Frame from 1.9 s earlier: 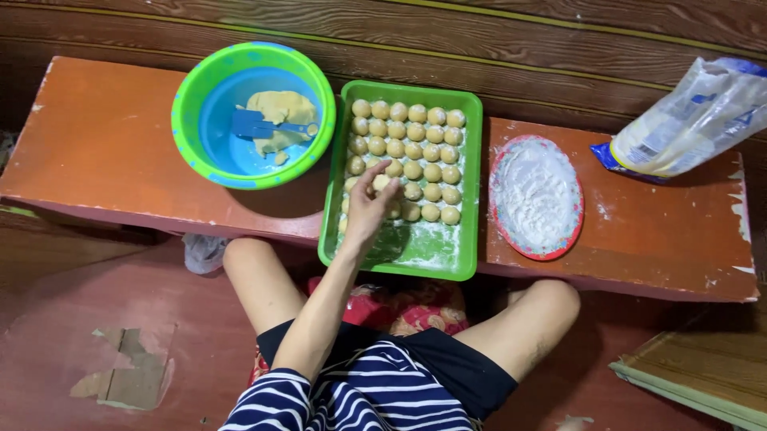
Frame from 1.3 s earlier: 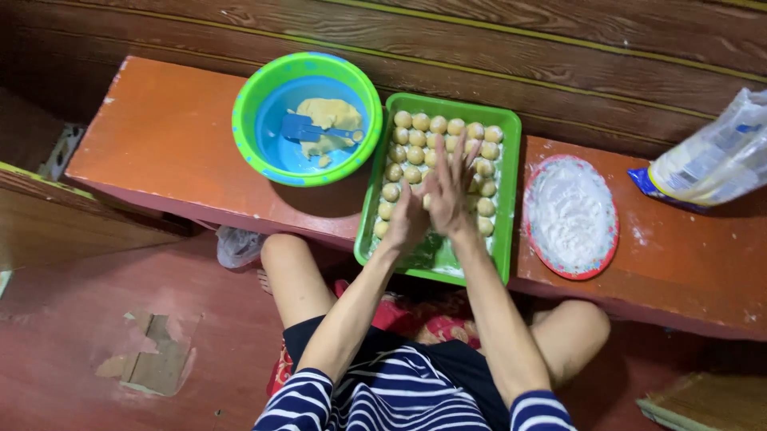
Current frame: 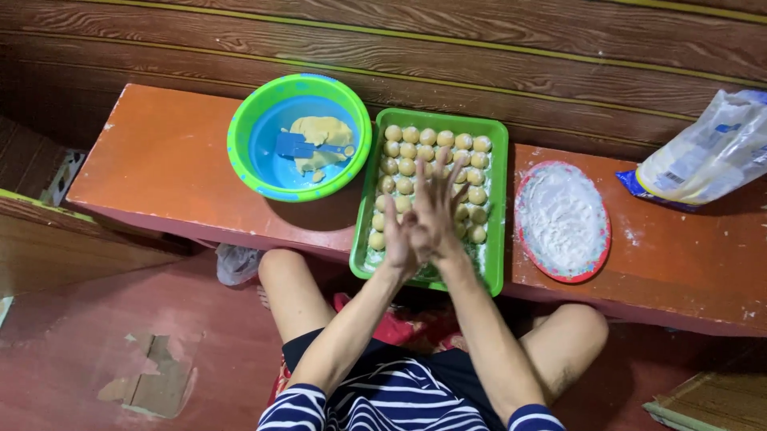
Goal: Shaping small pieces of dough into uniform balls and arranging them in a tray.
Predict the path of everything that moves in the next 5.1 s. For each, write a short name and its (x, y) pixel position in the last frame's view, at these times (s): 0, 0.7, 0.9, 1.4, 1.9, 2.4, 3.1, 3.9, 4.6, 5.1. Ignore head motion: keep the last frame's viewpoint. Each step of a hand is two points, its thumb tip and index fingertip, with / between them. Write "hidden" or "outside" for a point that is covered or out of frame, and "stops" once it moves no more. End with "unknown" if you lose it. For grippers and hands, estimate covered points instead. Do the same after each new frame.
small piece of yellow dough: hidden hidden hidden hidden hidden hidden hidden (442, 204) (430, 183) (423, 169)
left hand: (373, 184)/(431, 180) (367, 187)/(416, 192) (372, 185)/(418, 199) (355, 192)/(413, 175) (353, 250)/(376, 200) (389, 190)/(423, 171) (447, 190)/(459, 155) (450, 195)/(448, 167) (434, 167)/(448, 165) (434, 156)/(432, 146)
right hand: (390, 214)/(409, 161) (392, 220)/(415, 161) (372, 253)/(382, 178) (408, 219)/(426, 166) (413, 221)/(431, 171) (401, 219)/(430, 166) (463, 172)/(462, 145) (450, 166)/(462, 135) (449, 170)/(469, 143) (424, 187)/(415, 186)

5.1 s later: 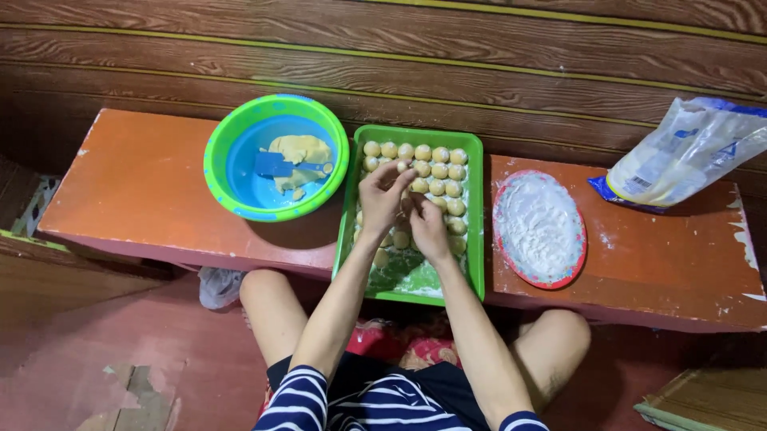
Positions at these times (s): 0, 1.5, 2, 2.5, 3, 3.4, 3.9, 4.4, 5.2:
small piece of yellow dough: (401, 180) (403, 193) (395, 181) (381, 168) (372, 168) (370, 171) (370, 188) (419, 191) (417, 194)
left hand: (411, 167)/(409, 157) (413, 179)/(414, 163) (401, 182)/(391, 151) (400, 181)/(359, 139) (393, 178)/(339, 141) (359, 168)/(329, 142) (352, 170)/(365, 151) (424, 197)/(430, 187) (415, 186)/(425, 191)
right hand: (404, 198)/(395, 197) (406, 197)/(398, 194) (397, 207)/(414, 173) (395, 210)/(405, 176) (399, 209)/(412, 183) (394, 213)/(400, 197) (389, 219)/(390, 206) (413, 191)/(435, 181) (418, 190)/(410, 213)

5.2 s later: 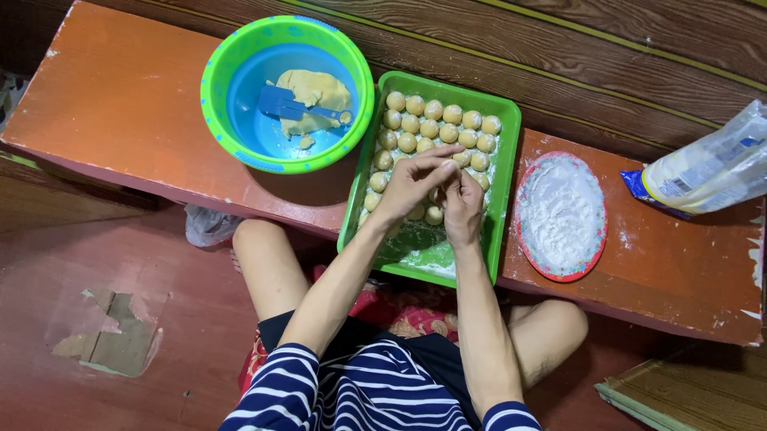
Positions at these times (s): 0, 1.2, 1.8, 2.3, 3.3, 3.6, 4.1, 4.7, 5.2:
small piece of yellow dough: (451, 171) (436, 148) (412, 146) (412, 149) (405, 151) (419, 156) (456, 177) (447, 180) (434, 195)
left hand: (452, 163)/(461, 170) (447, 162)/(440, 126) (432, 151)/(402, 109) (423, 148)/(392, 106) (380, 130)/(393, 109) (402, 133)/(424, 124) (465, 189)/(472, 168) (438, 139)/(444, 188) (443, 158)/(452, 168)
right hand: (453, 167)/(438, 191) (432, 189)/(456, 145) (420, 185)/(442, 142) (432, 176)/(435, 171) (415, 200)/(415, 169) (428, 180)/(428, 175) (462, 165)/(478, 150) (450, 161)/(423, 182) (438, 170)/(423, 187)

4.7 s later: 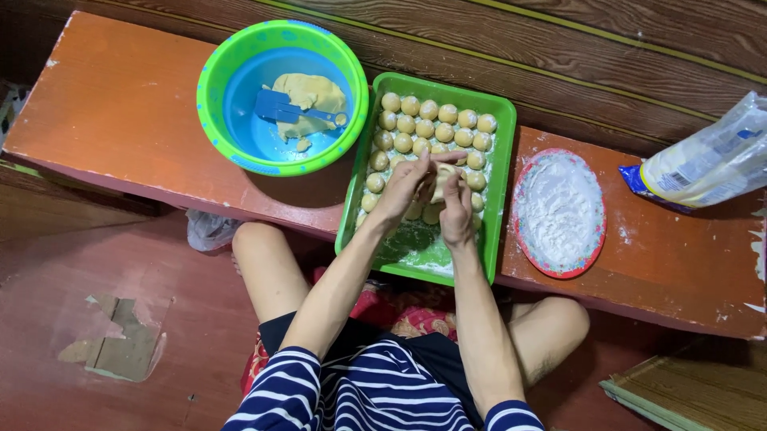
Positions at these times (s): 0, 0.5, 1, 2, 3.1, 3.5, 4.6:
small piece of yellow dough: (442, 180) (431, 195) (441, 164) (415, 154) (442, 163) (445, 161) (424, 151)
left hand: (432, 139)/(438, 187) (439, 158)/(448, 168) (449, 171)/(453, 144) (419, 151)/(398, 112) (448, 162)/(454, 161) (446, 149)/(450, 171) (431, 146)/(437, 141)
right hand: (445, 161)/(420, 182) (434, 170)/(420, 188) (427, 187)/(433, 162) (413, 189)/(439, 145) (436, 167)/(457, 163) (446, 162)/(429, 177) (421, 173)/(420, 151)

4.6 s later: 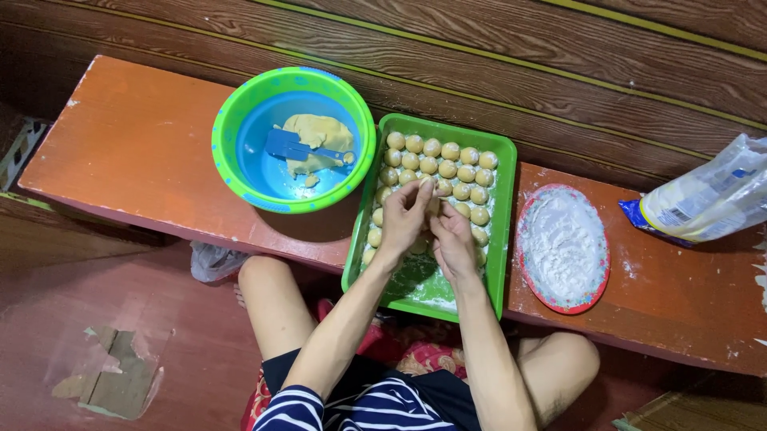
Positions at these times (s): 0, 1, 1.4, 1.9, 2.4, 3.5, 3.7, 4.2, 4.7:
small piece of yellow dough: (428, 192) (415, 183) (414, 186) (421, 183) (453, 207) (436, 201) (422, 208) (453, 208) (437, 202)
left hand: (435, 186)/(440, 181) (431, 185)/(409, 161) (416, 178)/(411, 156) (422, 180)/(423, 160) (456, 207)/(462, 202) (441, 205)/(443, 198) (426, 187)/(429, 188) (442, 208)/(448, 201) (437, 195)/(445, 205)
right hand: (426, 212)/(423, 191) (424, 211)/(430, 205) (417, 227)/(421, 199) (420, 215)/(420, 209) (446, 202)/(479, 197) (430, 225)/(456, 180) (413, 235)/(440, 185) (444, 208)/(455, 193) (448, 204)/(445, 188)

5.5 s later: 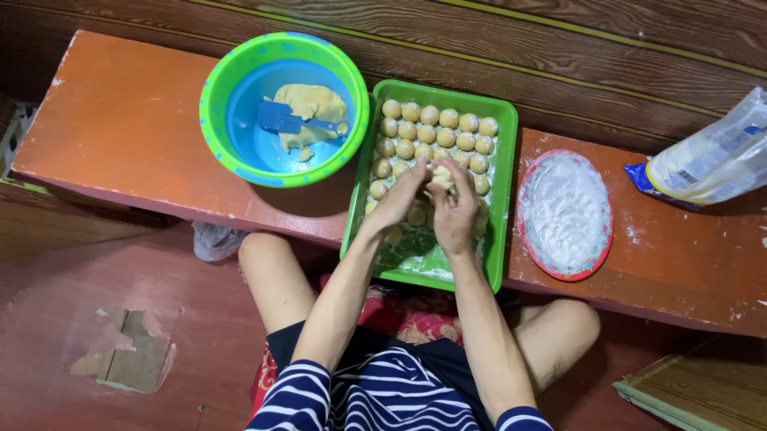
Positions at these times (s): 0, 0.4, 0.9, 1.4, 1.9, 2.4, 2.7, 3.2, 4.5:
small piece of yellow dough: (441, 178) (458, 179) (444, 174) (414, 159) (415, 161) (429, 177) (434, 178) (449, 178) (408, 159)
left hand: (432, 153)/(458, 182) (445, 172)/(448, 146) (458, 186)/(457, 156) (413, 156)/(423, 146) (407, 152)/(423, 145) (392, 134)/(458, 158) (402, 146)/(442, 143) (422, 154)/(440, 147) (412, 150)/(427, 154)
right hand: (431, 181)/(443, 156) (466, 174)/(456, 166) (461, 173)/(459, 147) (460, 175)/(456, 156) (461, 173)/(457, 156) (410, 191)/(436, 152) (421, 185)/(439, 164) (444, 180)/(450, 166) (471, 170)/(467, 155)

